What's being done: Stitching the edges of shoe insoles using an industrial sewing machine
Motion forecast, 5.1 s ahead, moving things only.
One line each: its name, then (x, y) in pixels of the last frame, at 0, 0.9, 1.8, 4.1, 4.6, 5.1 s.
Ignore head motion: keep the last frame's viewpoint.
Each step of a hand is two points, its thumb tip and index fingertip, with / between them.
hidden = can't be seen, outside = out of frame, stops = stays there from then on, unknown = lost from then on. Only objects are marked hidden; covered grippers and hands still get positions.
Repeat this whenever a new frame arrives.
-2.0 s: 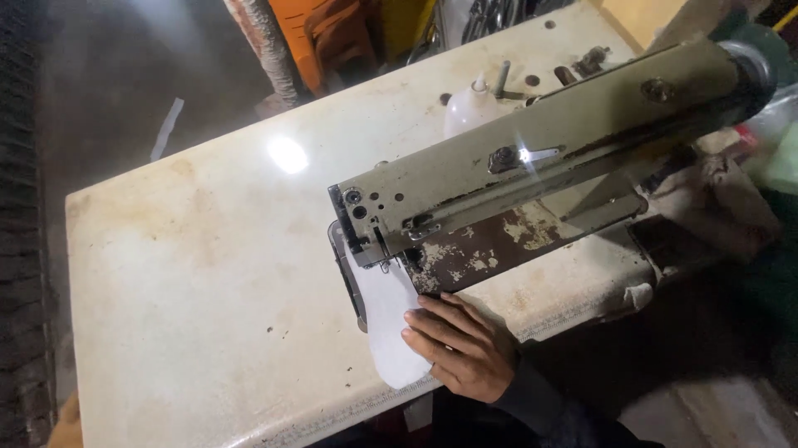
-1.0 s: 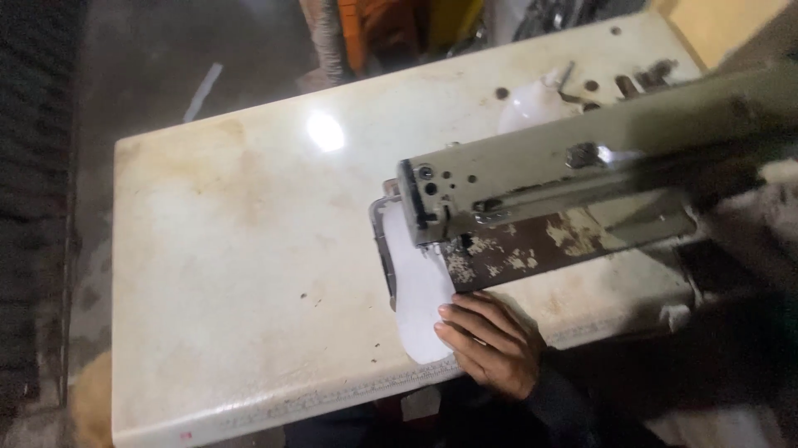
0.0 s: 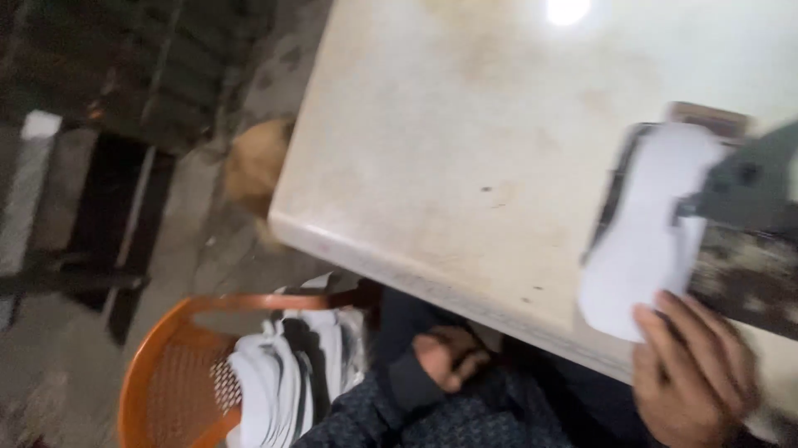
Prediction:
white shoe insole: (648, 230) (515, 221) (498, 170) stops
white shoe insole: hidden hidden hidden hidden (495, 369) (492, 322)
left hand: (480, 358)/(476, 349) (242, 302)/(240, 296) unknown
right hand: (657, 324)/(634, 310) (504, 309)/(506, 290) (496, 309)/(492, 293) (408, 372)/(429, 340) (510, 363)/(493, 345) (517, 313)/(506, 300)

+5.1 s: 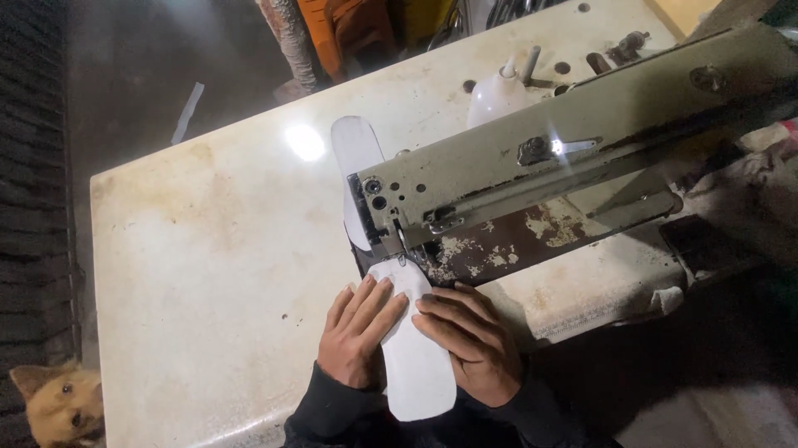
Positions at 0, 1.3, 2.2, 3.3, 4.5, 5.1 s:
white shoe insole: (353, 172) (140, 208) stops
white shoe insole: (411, 340) (393, 301) (377, 268) (376, 247) (402, 304) (399, 293)
left hand: (388, 327)/(401, 296) (149, 274)/(149, 253) (397, 330)/(381, 280) (385, 279)/(372, 220) (423, 372)/(406, 327) (407, 348)/(401, 314)
right hand: (429, 324)/(413, 316) (445, 344)/(402, 323) (411, 342)/(402, 307) (408, 324)/(413, 286) (412, 320)/(422, 284) (421, 317)/(417, 289)

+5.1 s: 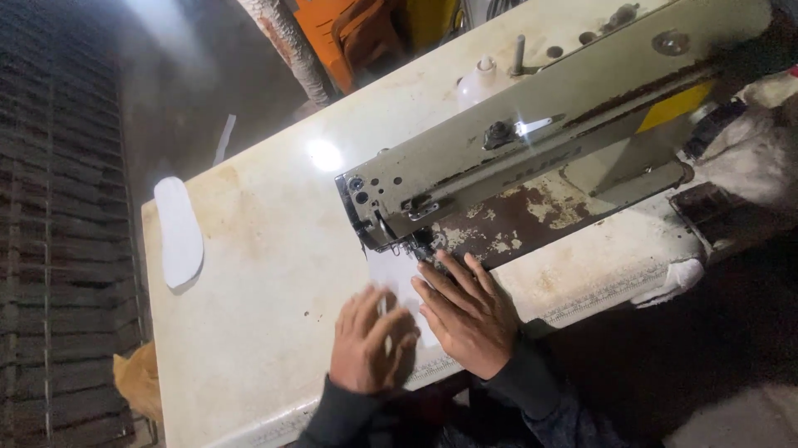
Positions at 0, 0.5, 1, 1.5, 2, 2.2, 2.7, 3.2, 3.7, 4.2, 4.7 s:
white shoe insole: (399, 284) (400, 271) (389, 260) (378, 246) (345, 239) (345, 256) (374, 297) (393, 293) (392, 273) (385, 263) (386, 261)
left hand: (412, 336)/(403, 304) (394, 303)/(383, 255) (382, 275)/(380, 236) (381, 267)/(372, 223) (382, 288)/(360, 244) (386, 304)/(362, 254) (400, 352)/(379, 303) (430, 368)/(405, 321) (401, 315)/(382, 256) (395, 292)/(373, 242) (396, 279)/(374, 223)

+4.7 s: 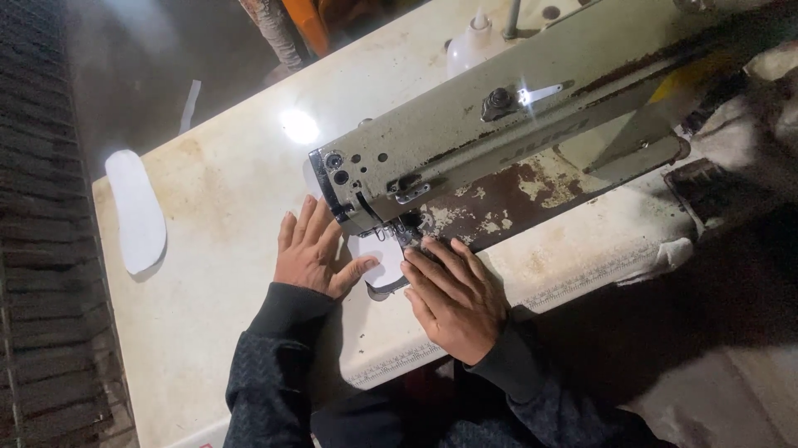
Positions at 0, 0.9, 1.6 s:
white shoe insole: (367, 246) (348, 226) (322, 229)
left hand: (378, 265)/(353, 205) (370, 249)/(345, 201) (352, 280)/(328, 232)

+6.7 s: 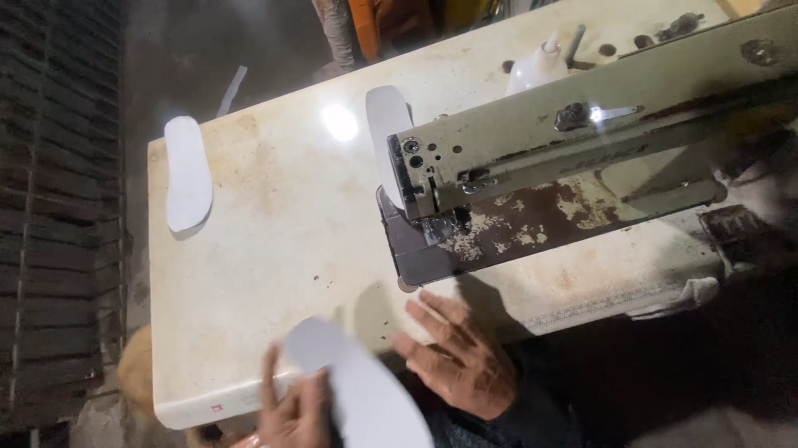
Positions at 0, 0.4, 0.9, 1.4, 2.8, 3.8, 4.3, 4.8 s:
white shoe insole: (389, 143) (389, 143) (389, 143) (389, 143) (201, 172) (212, 172) stops
white shoe insole: (359, 388) (440, 340) (437, 308) (442, 306) (414, 250) (419, 235) (419, 235) (407, 219)
left hand: (320, 373)/(270, 347) (411, 325)/(402, 295) (401, 281)/(419, 260) (385, 266)/(397, 232) (167, 236)/(178, 201) (421, 288)/(411, 231) (415, 269)/(404, 221) (415, 256)/(398, 204)
right hand: (403, 357)/(394, 339) (453, 326)/(436, 308) (458, 298)/(441, 277) (466, 285)/(449, 265) (426, 339)/(427, 274) (442, 290)/(445, 262) (437, 299)/(444, 256) (420, 298)/(440, 242)

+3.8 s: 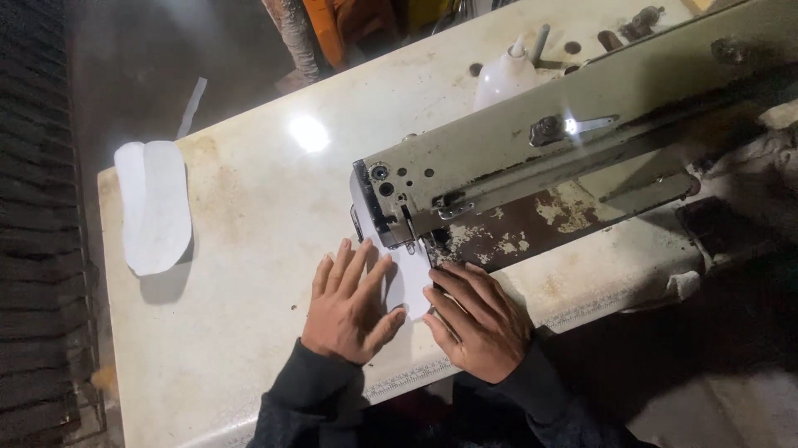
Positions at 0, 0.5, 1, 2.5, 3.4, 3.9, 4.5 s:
white shoe insole: (397, 259) (397, 258) (382, 241) (348, 281) (397, 298) (400, 289) (398, 269)
left hand: (403, 315)/(388, 256) (396, 294)/(380, 242) (394, 280)/(373, 225) (392, 314)/(371, 274) (437, 375)/(422, 336) (421, 355)/(400, 303) (424, 327)/(399, 279)
right hand: (425, 316)/(426, 287) (421, 323)/(424, 280) (403, 323)/(419, 265) (405, 317)/(417, 268) (418, 304)/(426, 264) (424, 301)/(427, 266) (433, 294)/(427, 264)

